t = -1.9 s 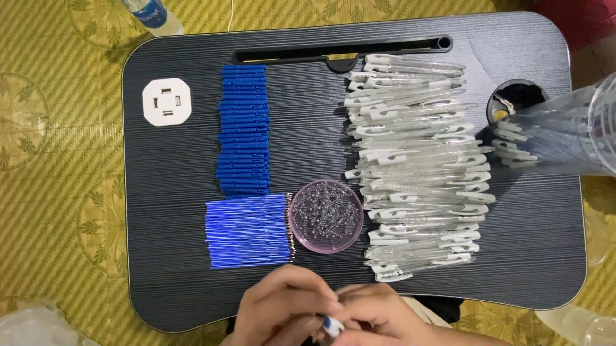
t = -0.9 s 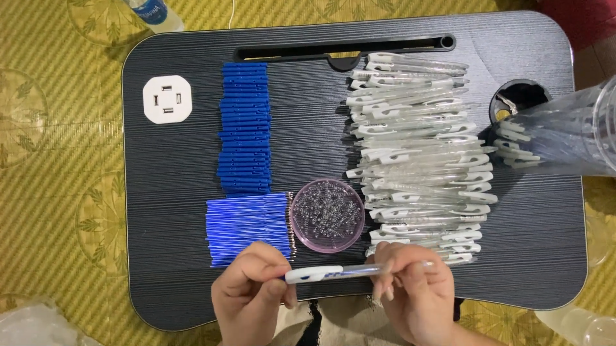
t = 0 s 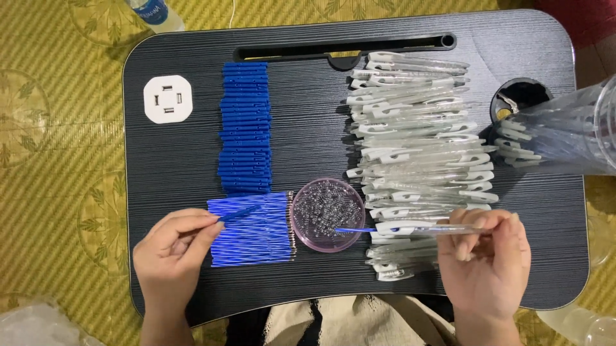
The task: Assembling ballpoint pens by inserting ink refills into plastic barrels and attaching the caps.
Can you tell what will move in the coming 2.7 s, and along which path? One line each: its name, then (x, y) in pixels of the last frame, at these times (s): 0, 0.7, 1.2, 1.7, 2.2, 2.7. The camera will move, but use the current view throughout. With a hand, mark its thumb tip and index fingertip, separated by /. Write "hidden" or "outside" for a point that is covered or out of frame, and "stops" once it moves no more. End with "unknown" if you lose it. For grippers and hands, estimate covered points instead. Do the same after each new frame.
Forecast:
clear pen barrel with white clip: (431, 229) (432, 227) (432, 225) (407, 233) (422, 239) (458, 145)
blue pen plunger: (237, 214) (240, 143) (245, 132) stops
blue ink refill: (377, 230) (374, 228) (374, 227) (349, 231) (263, 218) (252, 224)
left hand: (218, 231)/(211, 222) (214, 152)/(209, 142) (222, 139)/(218, 129) (313, 231)/(319, 224) (234, 237)/(235, 228) (221, 233)/(218, 227)
right hand: (507, 223)/(485, 229) (501, 220)/(475, 228) (500, 217)/(475, 226) (465, 233)/(445, 235) (460, 240)/(445, 243) (555, 146)/(498, 142)

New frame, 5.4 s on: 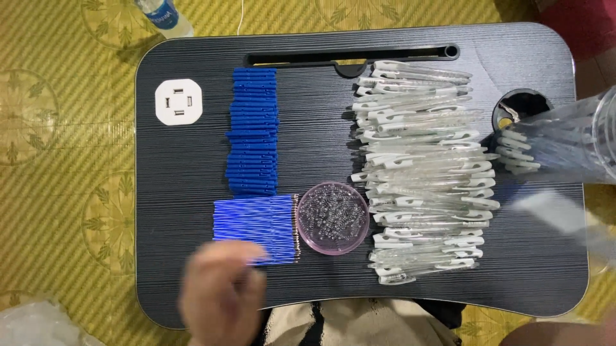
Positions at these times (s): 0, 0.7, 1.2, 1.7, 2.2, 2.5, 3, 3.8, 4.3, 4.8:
clear pen barrel with white clip and barcode: hidden (416, 292) (453, 247) (458, 230) (457, 232) (458, 232) (434, 252) (435, 233) (465, 187) (454, 150)
blue pen plunger: hidden (344, 287) (276, 253) (251, 196) (242, 144) (250, 138) (252, 137) (252, 137) (252, 137) hidden
blue ink refill: hidden (411, 292) (384, 241) (402, 226) (396, 229) (397, 229) (350, 244) (266, 224) (258, 222) (256, 223)
left hand: (266, 274)/(250, 256) (322, 286)/(330, 277) (251, 246)/(259, 245) (236, 208)/(235, 195) (228, 152)/(225, 142) (233, 147)/(227, 130) (310, 241)/(313, 222) (233, 241)/(236, 230) (223, 237)/(225, 227) (223, 238)/(226, 228)

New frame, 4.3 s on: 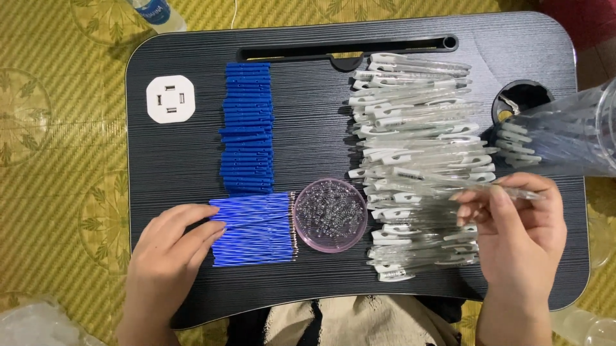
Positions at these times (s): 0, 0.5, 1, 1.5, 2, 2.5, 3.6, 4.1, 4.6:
clear pen barrel with white clip and barcode: (464, 185) (452, 147) (450, 136) (432, 131) (432, 131) (432, 131) hidden hidden hidden
left hand: (218, 238)/(220, 227) (217, 239)/(220, 228) (215, 238)/(216, 227) (214, 237)/(216, 226) (197, 222)/(198, 200) (184, 209)/(191, 179) (208, 217)/(213, 176) (202, 218)/(210, 180) (161, 244)/(134, 231)
right hand: (498, 194)/(509, 183) (522, 160)/(497, 144) (520, 165)/(511, 123) (515, 197)/(502, 144) unknown

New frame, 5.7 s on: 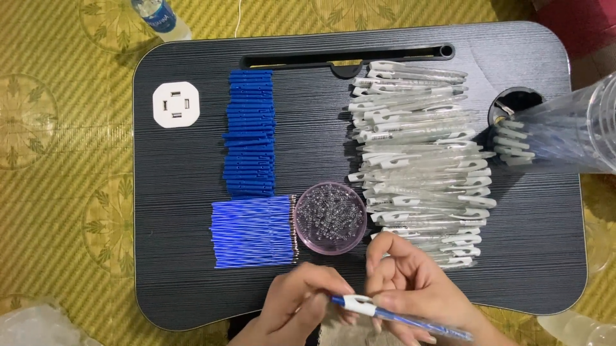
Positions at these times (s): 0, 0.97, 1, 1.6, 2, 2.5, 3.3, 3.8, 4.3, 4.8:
clear pen barrel with white clip: (406, 319) (391, 277) (407, 269) (460, 229) (463, 226) (460, 227) (427, 245) (410, 241) (466, 194) (441, 179)
blue pen plunger: (348, 303) (303, 253) (300, 250) (236, 152) (249, 148) (252, 141) (252, 140) hidden hidden hidden
blue ink refill: (414, 322) (386, 276) (386, 266) (378, 225) (380, 222) (379, 223) (366, 243) (274, 228) (258, 215) (256, 214)
left hand: (323, 296)/(342, 287) (274, 237)/(285, 242) (266, 235)/(277, 238) (212, 174)/(206, 162) (224, 162)/(220, 152) (226, 146)/(223, 139) (324, 248)/(323, 236) (246, 236)/(247, 228) (231, 228)/(233, 216) (227, 223)/(225, 206)
right hand: (381, 301)/(376, 269) (421, 288)/(411, 283) (442, 276)/(429, 272) (497, 227)/(484, 229) (498, 224)/(485, 225) (495, 223)/(482, 226) (457, 239)/(445, 243) (432, 246)/(415, 241) (541, 196)/(521, 193) (504, 188)/(505, 169)

